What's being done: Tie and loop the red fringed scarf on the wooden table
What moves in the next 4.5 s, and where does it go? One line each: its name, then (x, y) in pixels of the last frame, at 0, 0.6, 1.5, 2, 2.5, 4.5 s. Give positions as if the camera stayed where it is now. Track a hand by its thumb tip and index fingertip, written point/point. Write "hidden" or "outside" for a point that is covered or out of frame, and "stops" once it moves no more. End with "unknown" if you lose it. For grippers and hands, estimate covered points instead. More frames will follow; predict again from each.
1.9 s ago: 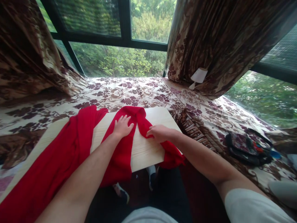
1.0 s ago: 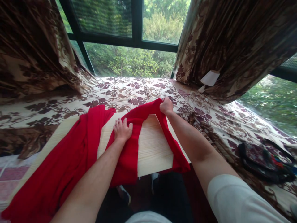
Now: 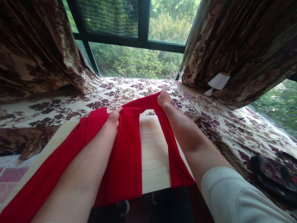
red fringed scarf: (132, 121) (132, 123) (134, 131) (137, 158) (149, 159) (151, 140)
left hand: (124, 109)/(129, 109) (125, 116)/(127, 117) (139, 152)/(138, 154) (137, 142)/(136, 143) (133, 136)/(130, 136) (139, 124)/(139, 122)
right hand: (160, 94)/(161, 92) (152, 105)/(154, 102) (162, 151)/(160, 140) (137, 165)/(135, 167) (158, 152)/(156, 154) (156, 140)/(158, 136)

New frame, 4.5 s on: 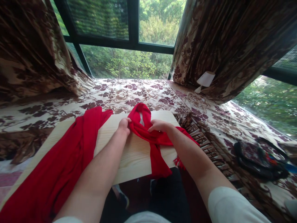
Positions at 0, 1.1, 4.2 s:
red fringed scarf: (145, 133) (142, 138) (139, 135)
left hand: (133, 119)/(133, 117) (121, 118)/(126, 115) (111, 117)/(109, 120)
right hand: (150, 132)/(151, 129) (147, 114)/(146, 111) (151, 113)/(148, 113)

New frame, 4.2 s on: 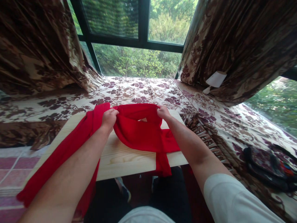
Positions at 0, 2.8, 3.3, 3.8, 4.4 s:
left hand: (119, 113)/(117, 115) (113, 122)/(113, 121) (113, 122)/(109, 119) (165, 159)/(164, 153) (141, 155)/(139, 146)
right hand: (157, 111)/(154, 111) (170, 134)/(168, 134) (163, 127)/(163, 124) (156, 133)/(147, 130) (158, 133)/(154, 132)

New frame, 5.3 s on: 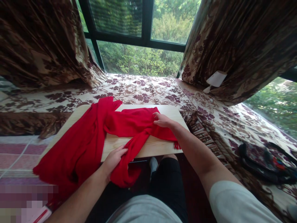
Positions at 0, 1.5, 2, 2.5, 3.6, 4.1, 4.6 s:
red fringed scarf: (138, 125) (140, 125) (140, 124) (140, 125) (137, 126) (137, 133) (150, 123)
left hand: (129, 151)/(132, 145) (143, 152)/(147, 151) (150, 155)/(151, 158) (144, 161)/(146, 160) unknown

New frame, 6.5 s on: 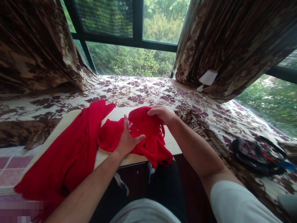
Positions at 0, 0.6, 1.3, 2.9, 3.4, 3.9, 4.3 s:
red fringed scarf: (145, 129) (135, 138) (138, 138) (136, 139) (134, 142) (116, 99) (126, 97)
left hand: (144, 135)/(131, 118) (107, 182)/(121, 171) (135, 126)/(133, 124) (120, 108)/(119, 108) (96, 92)/(91, 90) (82, 96)/(78, 90) (85, 100)/(76, 100)
right hand: (146, 109)/(145, 114) (150, 126)/(150, 124) (141, 113)/(142, 112) (141, 115)/(138, 109) (144, 128)/(140, 122) (146, 126)/(147, 121) (162, 116)/(164, 109)

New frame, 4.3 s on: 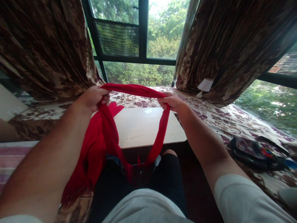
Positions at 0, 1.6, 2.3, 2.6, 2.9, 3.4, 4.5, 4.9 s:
red fringed scarf: (135, 90) (124, 101) (130, 102) (138, 118) (146, 114) (147, 117) (139, 124) (142, 119)
left hand: (111, 92)/(108, 91) (84, 103)/(94, 101) (119, 109)/(122, 108) (123, 112)/(125, 111) (135, 114)/(137, 116) (159, 140)/(166, 135) unknown

